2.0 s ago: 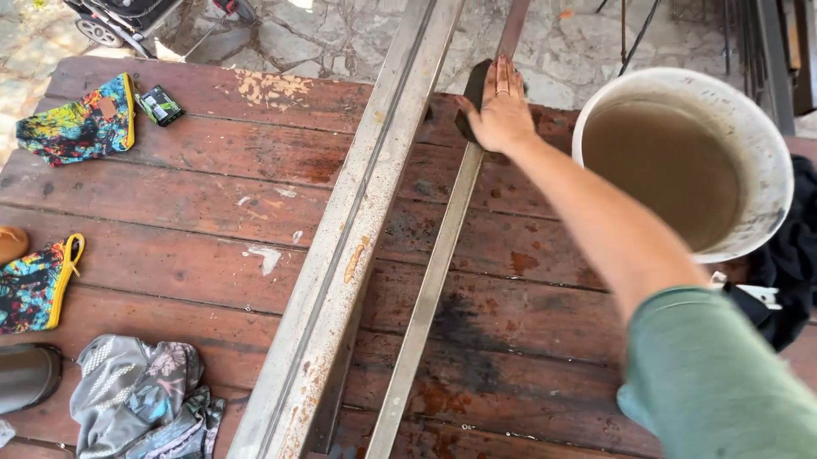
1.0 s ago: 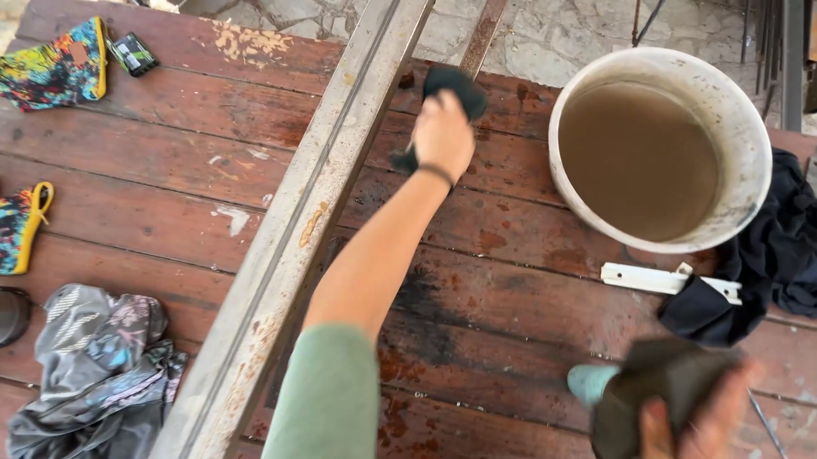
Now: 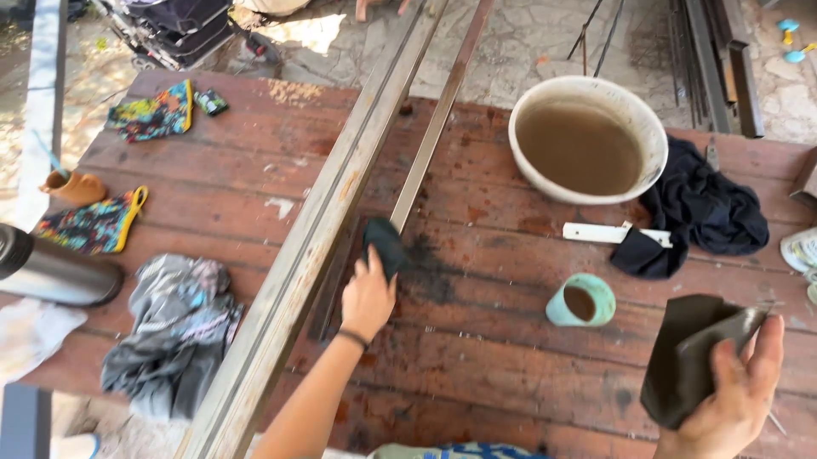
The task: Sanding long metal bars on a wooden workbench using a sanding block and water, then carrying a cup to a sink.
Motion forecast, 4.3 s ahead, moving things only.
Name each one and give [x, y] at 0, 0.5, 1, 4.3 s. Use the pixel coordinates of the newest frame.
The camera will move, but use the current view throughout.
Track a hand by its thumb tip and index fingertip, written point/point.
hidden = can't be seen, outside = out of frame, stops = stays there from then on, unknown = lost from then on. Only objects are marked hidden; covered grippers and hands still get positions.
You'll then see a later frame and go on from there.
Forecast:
dark sandpaper sheet: [692, 354] [689, 363] [624, 271] outside
dark green rag: [382, 247] outside hidden outside
turquoise plastic cup: [581, 302] [581, 302] [581, 302] outside
left hand: [396, 274]/[370, 245] outside unknown
right hand: [727, 347]/[772, 322] [711, 323]/[710, 325] [635, 265]/[681, 244] outside

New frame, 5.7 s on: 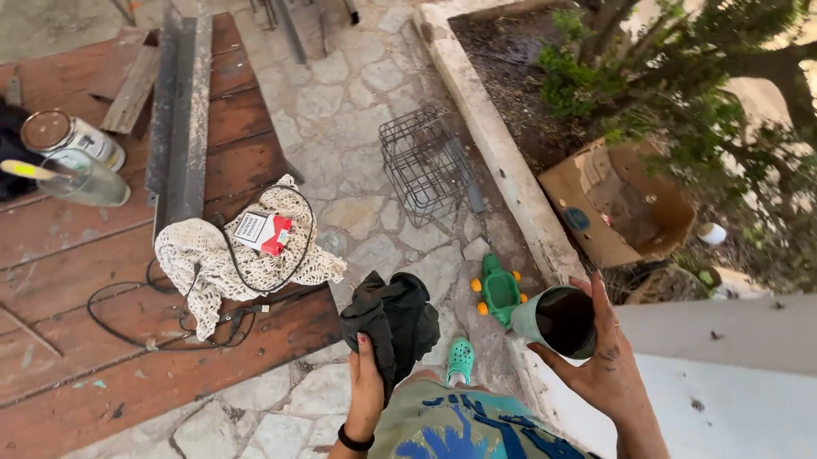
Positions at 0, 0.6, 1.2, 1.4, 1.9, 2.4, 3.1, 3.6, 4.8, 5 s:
dark sandpaper sheet: [566, 321] [378, 123] outside outside outside outside outside outside outside outside
dark green rag: [391, 325] [335, 276] [261, 160] [180, 14] outside outside outside outside outside outside
turquoise plastic cup: [558, 321] [385, 129] outside outside outside outside outside outside outside outside
left hand: [362, 335]/[371, 319] [299, 309]/[318, 311] [283, 161]/[269, 192] [241, 3]/[185, 16] outside outside outside outside outside outside
right hand: [537, 350]/[596, 269] [391, 161]/[370, 82] outside outside outside outside outside outside outside outside

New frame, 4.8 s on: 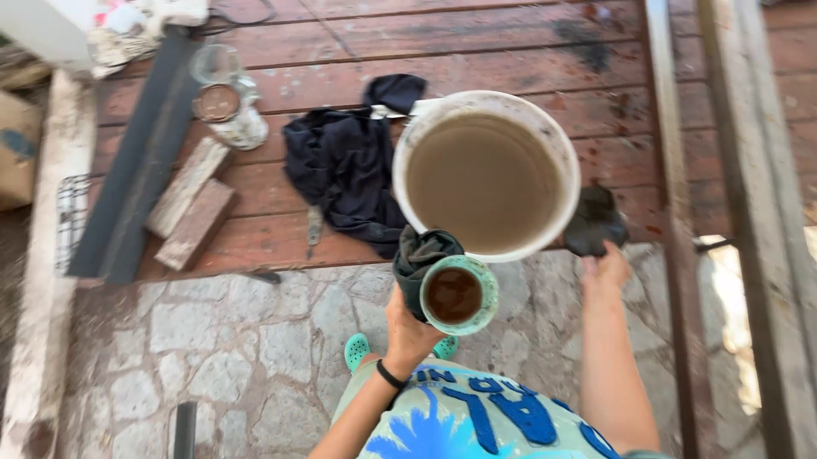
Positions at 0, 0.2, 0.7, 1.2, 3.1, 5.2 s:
dark green rag: [420, 260] [365, 273] [132, 387] outside outside hidden
turquoise plastic cup: [457, 296] [405, 301] [173, 397] outside outside outside
left hand: [468, 310]/[423, 262] [419, 320]/[374, 280] [192, 413]/[142, 392] outside outside unknown
right hand: [610, 238]/[616, 244] [596, 273]/[608, 272] outside/[150, 361] outside outside outside

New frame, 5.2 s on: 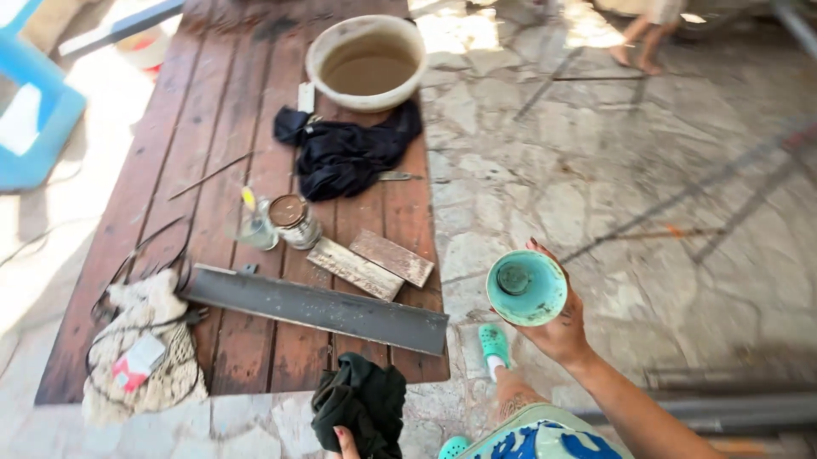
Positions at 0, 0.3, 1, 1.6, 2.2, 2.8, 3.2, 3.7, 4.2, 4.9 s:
dark green rag: hidden [400, 316] [436, 150] [412, 119] [439, 128] [436, 158] [491, 160] [624, 204] [730, 327] [723, 405]
turquoise plastic cup: [526, 288] [563, 182] [547, 64] [418, 13] [377, 54] [381, 22] [414, 85] [517, 178] [555, 355] outside
right hand: [496, 313]/[541, 250] [550, 210]/[569, 153] [540, 86]/[555, 53] [426, 23]/outside [396, 57]/[366, 49] [400, 39]/[370, 22] [441, 89]/[407, 89] [530, 167]/[508, 191] [577, 331]/[538, 364] outside

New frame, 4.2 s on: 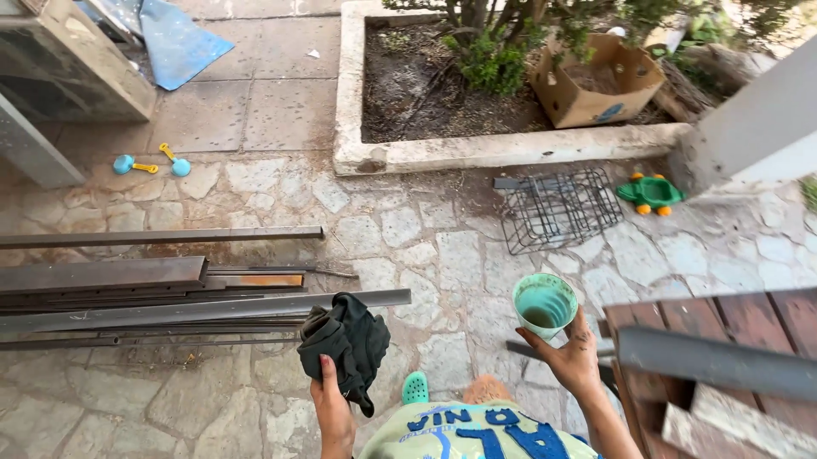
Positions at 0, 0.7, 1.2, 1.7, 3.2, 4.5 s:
dark green rag: [343, 347] [335, 287] [367, 334] outside outside hidden
turquoise plastic cup: [545, 306] [459, 74] [402, 95] [367, 389] outside outside
left hand: [322, 359]/[324, 353] [341, 288]/[345, 296] [375, 350]/[382, 353] outside outside outside
right hand: [522, 331]/[556, 299] [447, 83]/[469, 67] [394, 107]/[409, 91] [408, 402]/[367, 383] outside outside

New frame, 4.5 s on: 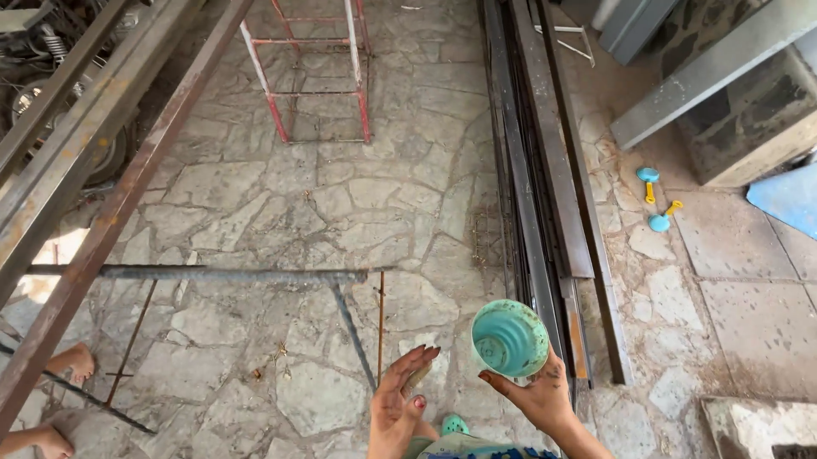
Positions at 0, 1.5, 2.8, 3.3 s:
turquoise plastic cup: [509, 339] outside outside outside
left hand: [419, 393]/[421, 349] outside outside outside
right hand: [484, 374]/[512, 331] outside outside outside

